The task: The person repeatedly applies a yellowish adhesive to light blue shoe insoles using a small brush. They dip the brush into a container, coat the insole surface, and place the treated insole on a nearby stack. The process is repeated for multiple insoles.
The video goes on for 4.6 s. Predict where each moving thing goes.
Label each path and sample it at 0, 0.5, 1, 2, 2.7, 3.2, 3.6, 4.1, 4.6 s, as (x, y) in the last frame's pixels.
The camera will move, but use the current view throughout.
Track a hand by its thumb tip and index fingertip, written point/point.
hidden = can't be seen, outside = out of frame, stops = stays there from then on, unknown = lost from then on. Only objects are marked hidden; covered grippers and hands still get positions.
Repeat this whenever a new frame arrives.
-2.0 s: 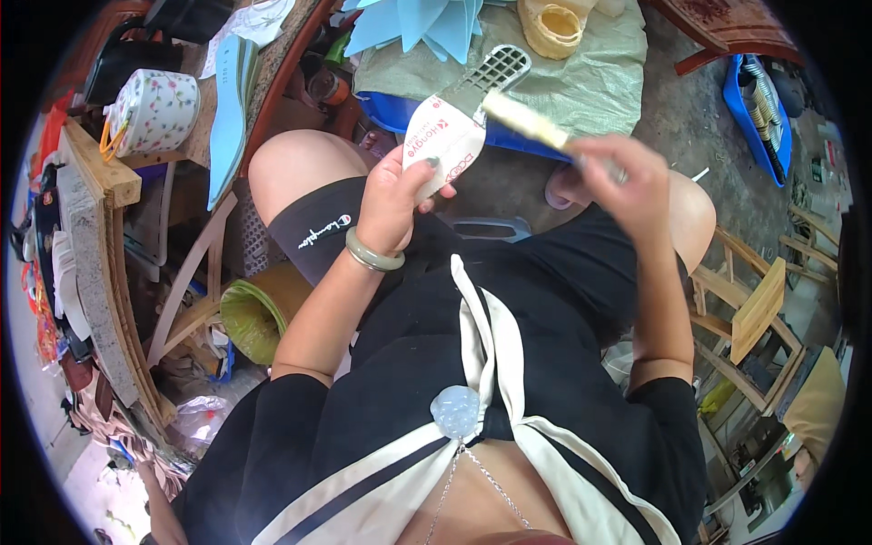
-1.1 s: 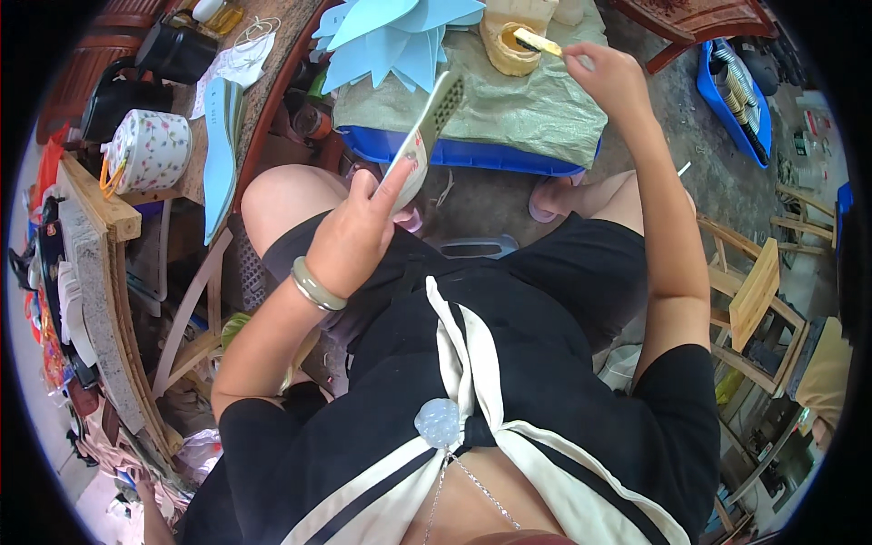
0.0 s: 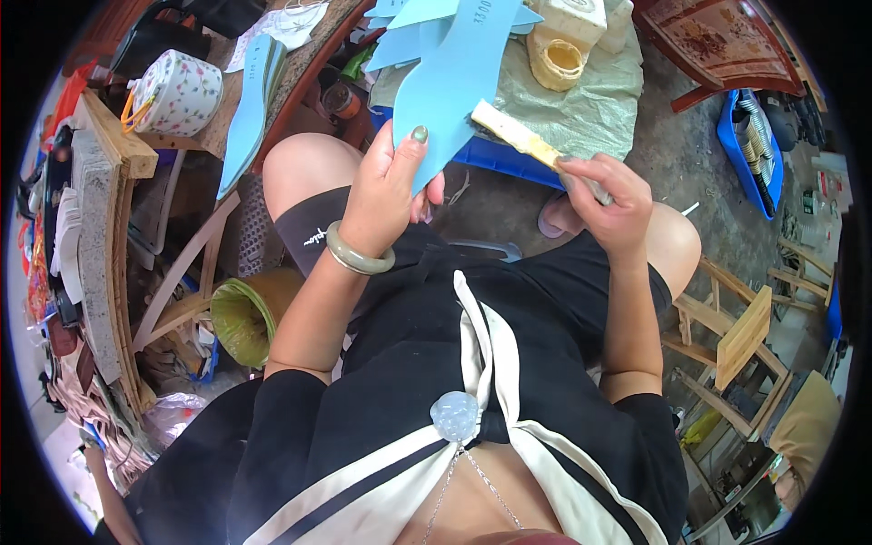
small glue brush: (534, 144) (607, 89) (599, 104) (486, 151) (589, 84) (559, 130) (557, 148) (602, 151) (637, 125)
light blue insole with white and olive underside: (451, 75) (456, 102) (465, 135) (475, 138) (467, 148) (458, 126) (464, 25) outside outside
left hand: (420, 127)/(437, 130) (409, 151)/(427, 156) (406, 177)/(423, 174) (436, 196)/(442, 179) (418, 198)/(429, 178) (414, 181)/(426, 161) (448, 90)/(458, 73) outside (329, 91)/(296, 65)
right hand: (575, 175)/(570, 163) (637, 138)/(632, 120) (627, 141)/(624, 126) (519, 175)/(515, 159) (614, 118)/(612, 106) (584, 165)/(582, 151) (584, 185)/(581, 170) (621, 190)/(619, 176) (656, 161)/(651, 148)

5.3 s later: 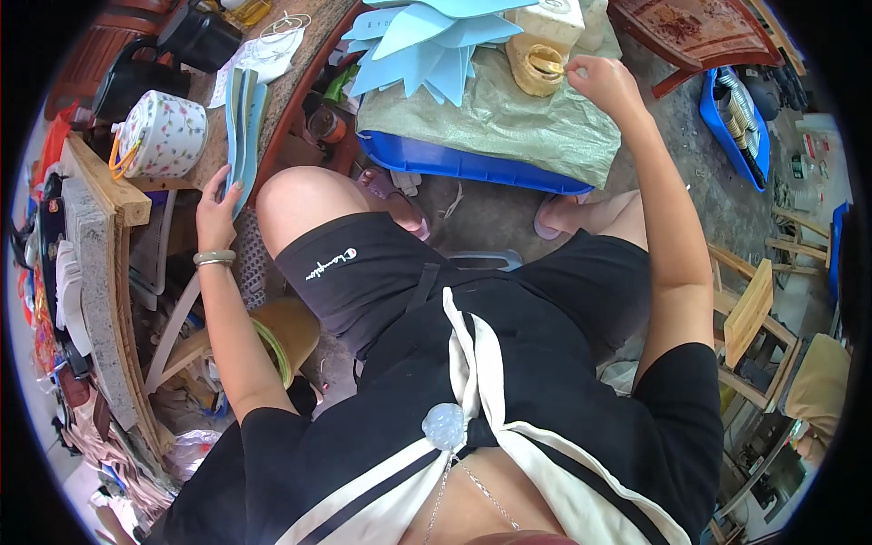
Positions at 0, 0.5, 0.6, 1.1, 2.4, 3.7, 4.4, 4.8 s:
small glue brush: (559, 69) (564, 77) (569, 79) (566, 69) (560, 113) (570, 135) (584, 91) (566, 109)
light blue insole with white and olive underside: (237, 143) (193, 130) (272, 126) (467, 169) (474, 160) (474, 166) (458, 144) (459, 141)
left hand: (236, 183)/(231, 171) (198, 198)/(198, 189) (243, 199)/(251, 193) (428, 196)/(441, 197) (439, 180)/(448, 180) (409, 221)/(416, 211) (404, 204)/(425, 208) (404, 207)/(424, 198)
right hand: (573, 73)/(571, 69) (581, 92)/(582, 89) (585, 93)/(585, 87) (581, 78)/(580, 72) (577, 132)/(575, 124) (594, 162)/(586, 151) (615, 123)/(608, 107) (590, 145)/(584, 130)

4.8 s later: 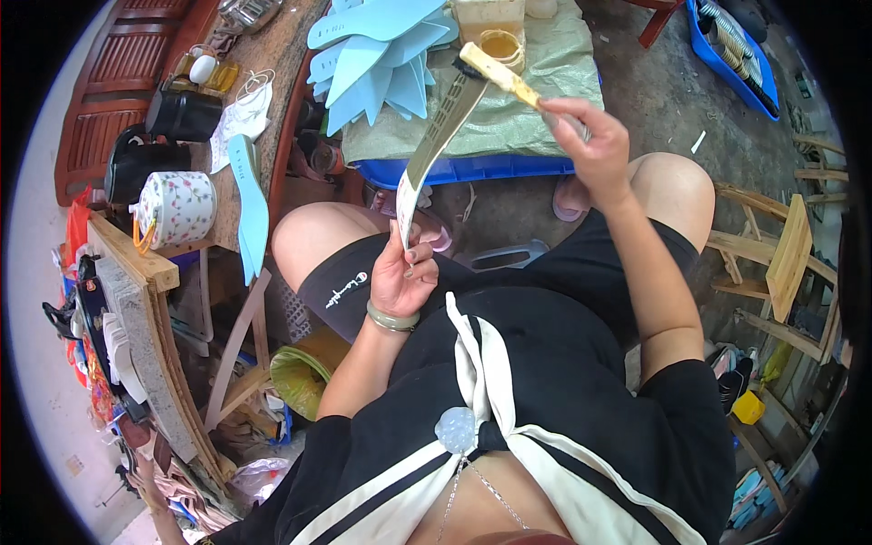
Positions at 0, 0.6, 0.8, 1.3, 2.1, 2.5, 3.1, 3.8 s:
small glue brush: (519, 90) (560, 119) (468, 189) (502, 120) (462, 187) (530, 52) (520, 56) (526, 179)
light blue insole with white and olive underside: (428, 153) (431, 144) (447, 142) (440, 162) (445, 151) (432, 164) (441, 172) (453, 156)
left hand: (392, 227)/(407, 215) (416, 208)/(415, 181) (426, 212)/(425, 188) (415, 218)/(416, 200) (417, 212)/(418, 198) (423, 224)/(396, 165) (399, 228)/(407, 236) (434, 212)/(446, 212)
right hand: (556, 119)/(545, 105) (596, 161)/(587, 145) (520, 200)/(507, 187) (534, 152)/(525, 141) (508, 202)/(499, 191) (556, 61)/(555, 55) (540, 65)/(542, 57) (563, 197)/(553, 184)

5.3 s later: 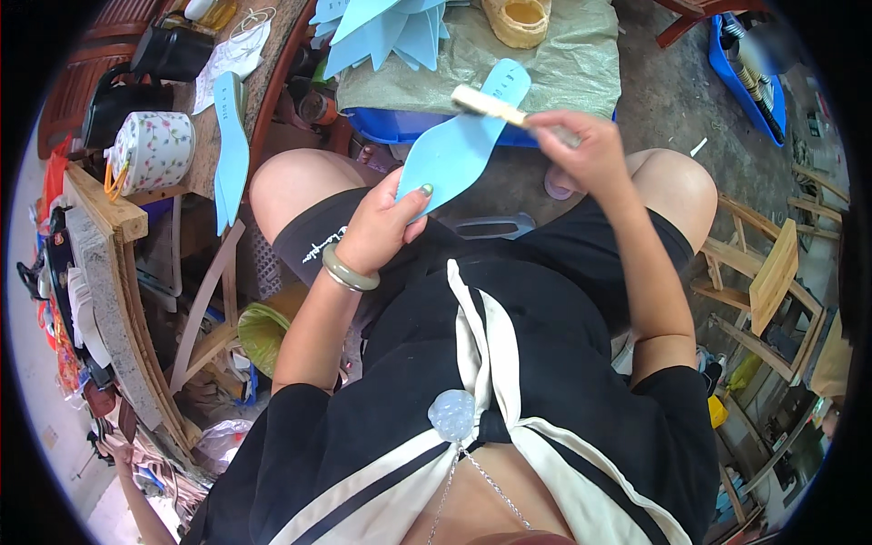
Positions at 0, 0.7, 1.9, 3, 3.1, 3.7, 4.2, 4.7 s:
small glue brush: (510, 114) (556, 122) (575, 80) (550, 27) (551, 31) (533, 139) (543, 94) (497, 120)
light blue insole with white and olive underside: (463, 142) (458, 135) (367, 8) stops
light blue insole with handwriting on its underside: (232, 153) (232, 153) (232, 153) (369, 123) (398, 133) (458, 133) (456, 138) (456, 141)
left hand: (428, 189)/(437, 183) (419, 190)/(431, 173) (255, 133)/(224, 126) (309, 203)/(311, 174) (344, 206)/(349, 177) (429, 169)/(439, 157) (426, 175)/(434, 166) (435, 174)/(437, 169)
right hand: (542, 132)/(532, 121) (582, 153)/(580, 138) (613, 113)/(603, 103) (576, 44)/(576, 40) (578, 49)/(577, 45) (559, 162)/(550, 149) (564, 106)/(562, 99) (524, 131)/(519, 124)

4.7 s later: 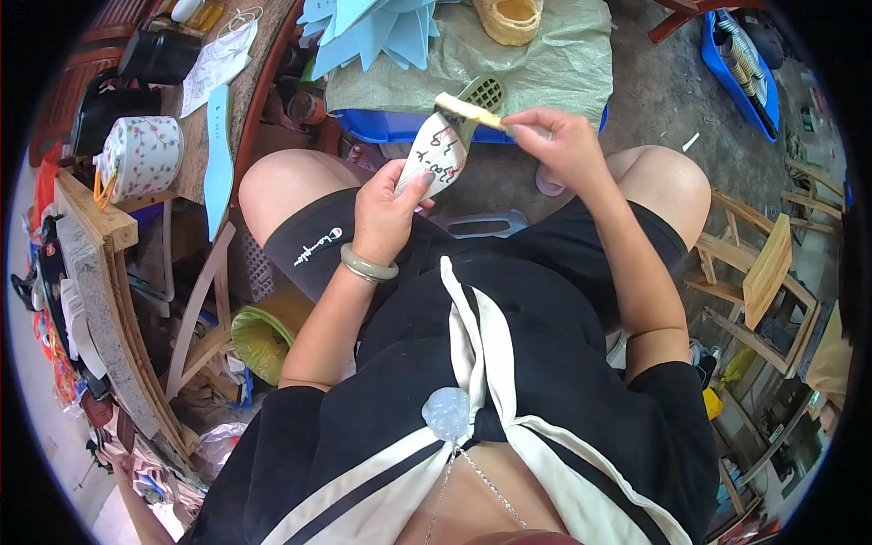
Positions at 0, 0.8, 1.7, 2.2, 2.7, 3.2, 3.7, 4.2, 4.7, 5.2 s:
small glue brush: (488, 119) (531, 102) (547, 19) (544, 28) (511, 163) (560, 88) (520, 119) (475, 138) (549, 80) (502, 148)
light blue insole with handwriting on its underside: (447, 140) (438, 138) (385, 118) (436, 130) (450, 124) (439, 148) (453, 144) (456, 138) (443, 148) (429, 64)
left hand: (426, 174)/(428, 169) (406, 165)/(413, 160) (338, 174)/(333, 142) (402, 183)/(416, 180) (421, 169)/(433, 165) (394, 191)/(405, 182) (418, 182)/(426, 176) (421, 184)/(426, 176) (400, 194)/(413, 187) (391, 143)/(404, 126)
right hand: (516, 129)/(511, 123) (552, 117)/(549, 111) (572, 30)/(570, 24) (570, 41)/(568, 36) (548, 179)/(541, 164) (589, 108)/(580, 98) (551, 131)/(543, 122) (509, 155)/(499, 144) (576, 106)/(570, 93) (537, 176)/(531, 161)

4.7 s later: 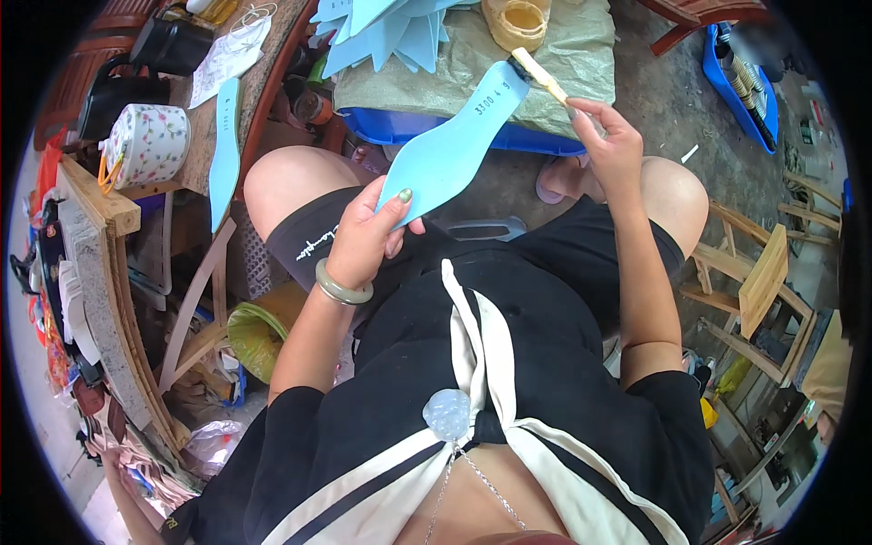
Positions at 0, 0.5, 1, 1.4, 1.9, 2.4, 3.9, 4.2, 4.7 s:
small glue brush: (553, 87) (507, 150) (526, 129) (548, 116) (573, 61) (544, 22) (536, 117) (563, 99) (515, 113)
light blue insole with handwriting on its underside: (450, 149) (441, 65) outside outside outside hidden hidden hidden hidden
light blue insole with white and olive underside: (225, 155) (225, 155) (225, 155) (225, 155) (229, 144) (296, 136) (445, 126) (445, 137) (456, 137)
left hand: (406, 191)/(418, 185) (401, 139)/(413, 124) outside outside (239, 192)/(211, 174) (251, 207)/(263, 197) (406, 169)/(411, 153) (408, 179)/(413, 159) (429, 178)/(433, 160)
right hand: (578, 113)/(574, 100) (540, 178)/(535, 164) (560, 164)/(553, 148) (581, 155)/(576, 139) (603, 90)/(596, 81) (562, 25)/(561, 21) (563, 143)/(558, 128) (585, 122)/(580, 109) (548, 134)/(539, 121)

